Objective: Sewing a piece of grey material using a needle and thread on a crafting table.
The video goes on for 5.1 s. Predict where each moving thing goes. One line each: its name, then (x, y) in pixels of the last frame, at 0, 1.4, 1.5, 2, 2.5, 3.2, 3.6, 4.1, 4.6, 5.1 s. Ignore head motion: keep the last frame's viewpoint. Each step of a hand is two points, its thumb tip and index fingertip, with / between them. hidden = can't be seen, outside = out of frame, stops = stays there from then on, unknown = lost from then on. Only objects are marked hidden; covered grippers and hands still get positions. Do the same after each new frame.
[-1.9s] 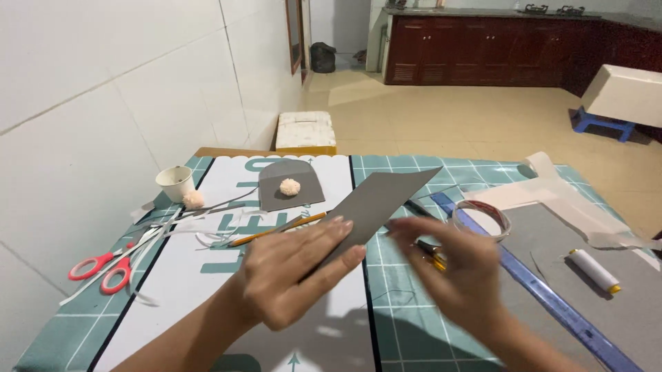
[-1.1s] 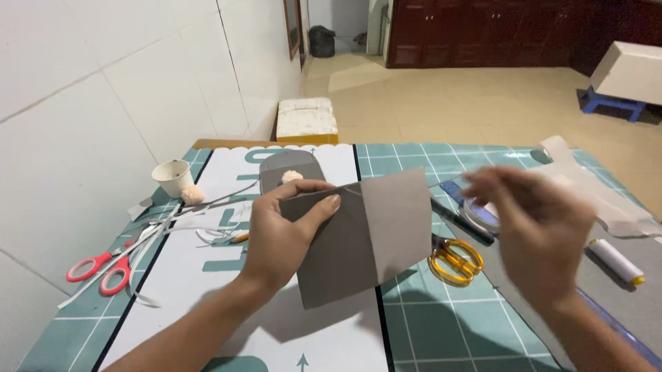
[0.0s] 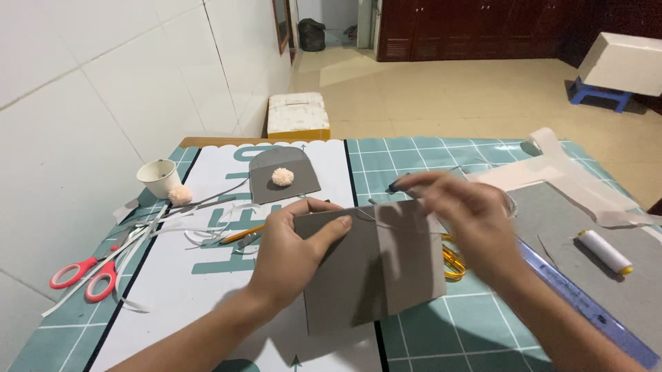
two-tone grey fabric piece: (370, 263) (368, 283) (366, 283) (369, 281) (369, 237) (393, 252) (397, 259) (355, 269) (350, 280) (339, 288)
sewing needle with white thread: (422, 202) (380, 231) (379, 233) (375, 233) (370, 239) (384, 229) (393, 223) (550, 137) (557, 129) (554, 127)
left hand: (349, 219)/(344, 220) (362, 243)/(360, 239) (361, 246)/(359, 243) (360, 250)/(361, 241) (350, 255)/(354, 237) (353, 268)/(363, 253) (361, 251)/(378, 238) (333, 215)/(336, 209) (336, 220)/(339, 218) (335, 230)/(339, 229)
right hand: (428, 192)/(418, 218) (393, 239)/(393, 258) (393, 241)/(392, 261) (391, 242)/(384, 255) (382, 249)/(380, 263) (443, 216)/(426, 210) (404, 216)/(394, 229) (552, 134)/(548, 145) (555, 133)/(556, 137) (556, 134)/(554, 132)

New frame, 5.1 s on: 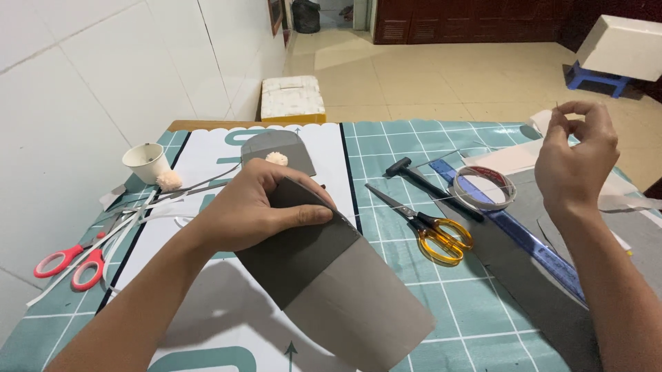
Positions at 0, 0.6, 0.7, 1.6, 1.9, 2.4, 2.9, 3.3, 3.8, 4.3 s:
two-tone grey fabric piece: (333, 274) (345, 283) (345, 283) (345, 287) (344, 287) (343, 290) (348, 287) (362, 287) (364, 291) (366, 296)
sewing needle with white thread: (556, 106) (377, 226) (375, 227) (368, 237) (368, 243) (366, 244) (372, 233) (372, 230) (372, 235) (367, 235)
left hand: (329, 214)/(334, 213) (350, 220)/(352, 222) (350, 221)/(352, 223) (353, 227)/(352, 229) (353, 226)/(352, 228) (355, 236)/(355, 234) (354, 228)/(357, 203) (355, 239)/(378, 224) (350, 228)/(363, 237) (351, 222)/(355, 225)
right hand: (559, 114)/(557, 112) (385, 227)/(380, 232) (385, 231)/(382, 233) (382, 238)/(376, 238) (381, 244)/(373, 244) (406, 202)/(395, 215) (383, 234)/(387, 250) (378, 227)/(385, 242) (374, 231)/(380, 245) (379, 236)/(370, 243)

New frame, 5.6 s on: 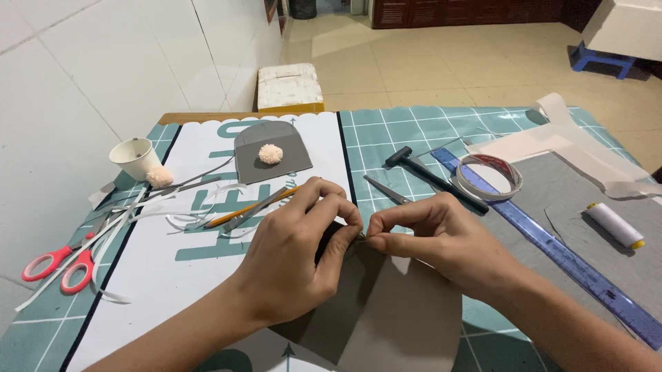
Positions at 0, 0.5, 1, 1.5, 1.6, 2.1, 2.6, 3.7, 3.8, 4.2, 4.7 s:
two-tone grey fabric piece: (370, 303) (363, 296) (362, 284) (351, 292) (349, 300) (362, 326) (361, 345) (360, 256) (360, 258) (361, 267) (363, 272)
sewing needle with white thread: (363, 237) (365, 231) (446, 139) (522, 107) (522, 107) (530, 107) (531, 106) (396, 196) (375, 203) (367, 206) (355, 219)
left hand: (351, 225)/(354, 226) (351, 216)/(355, 218) (347, 244)/(361, 196) (337, 242)/(356, 227) (352, 248)/(359, 234) (368, 278)/(368, 261) (370, 307)/(375, 286) (347, 210)/(343, 196) (349, 205)/(348, 201) (354, 213)/(351, 211) (353, 211)/(353, 210)
right hand: (365, 236)/(386, 261) (377, 233)/(372, 235) (459, 142)/(444, 136) (529, 107)/(526, 116) (528, 107)/(527, 118) (537, 107)/(535, 117) (538, 106)/(532, 119) (406, 197)/(405, 195) (386, 209)/(386, 213) (382, 207)/(385, 209) (362, 231)/(364, 239)

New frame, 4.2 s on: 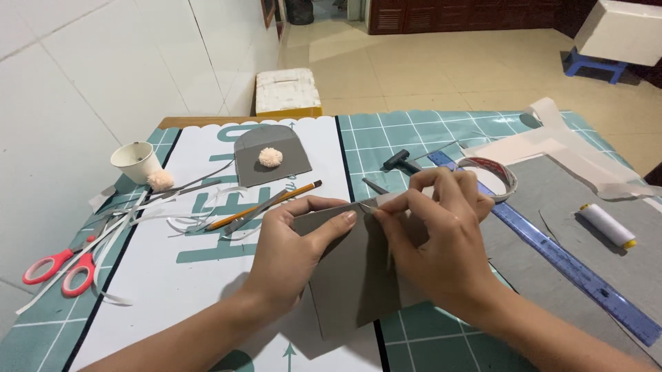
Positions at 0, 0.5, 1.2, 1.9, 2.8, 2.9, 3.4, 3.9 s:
two-tone grey fabric piece: (362, 267) (364, 271) (368, 252) (368, 263) (373, 273) stops
sewing needle with white thread: (367, 207) (356, 219) (396, 211) (369, 222) (373, 228) stops
left hand: (355, 214)/(351, 212) (354, 212)/(354, 211) (342, 215)/(350, 204) (357, 224)/(350, 206) (361, 230)/(356, 223) stops
right hand: (382, 208)/(385, 209) (363, 231)/(364, 239) (403, 214)/(407, 231) (382, 228)/(387, 238) (384, 232)/(387, 244) (389, 228)/(393, 242) (386, 232)/(389, 242) (384, 235)/(388, 242)

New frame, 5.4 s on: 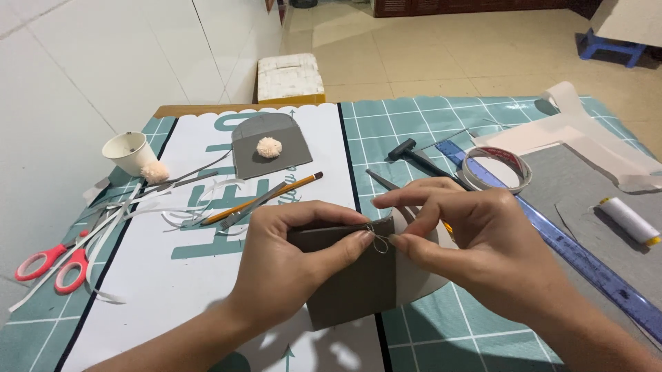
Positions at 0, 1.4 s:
two-tone grey fabric piece: (374, 273) (374, 310)
sewing needle with white thread: (383, 237) (608, 77)
left hand: (370, 236)/(366, 227) (355, 263)/(352, 241)
right hand: (399, 240)/(409, 257) (611, 84)/(614, 94)

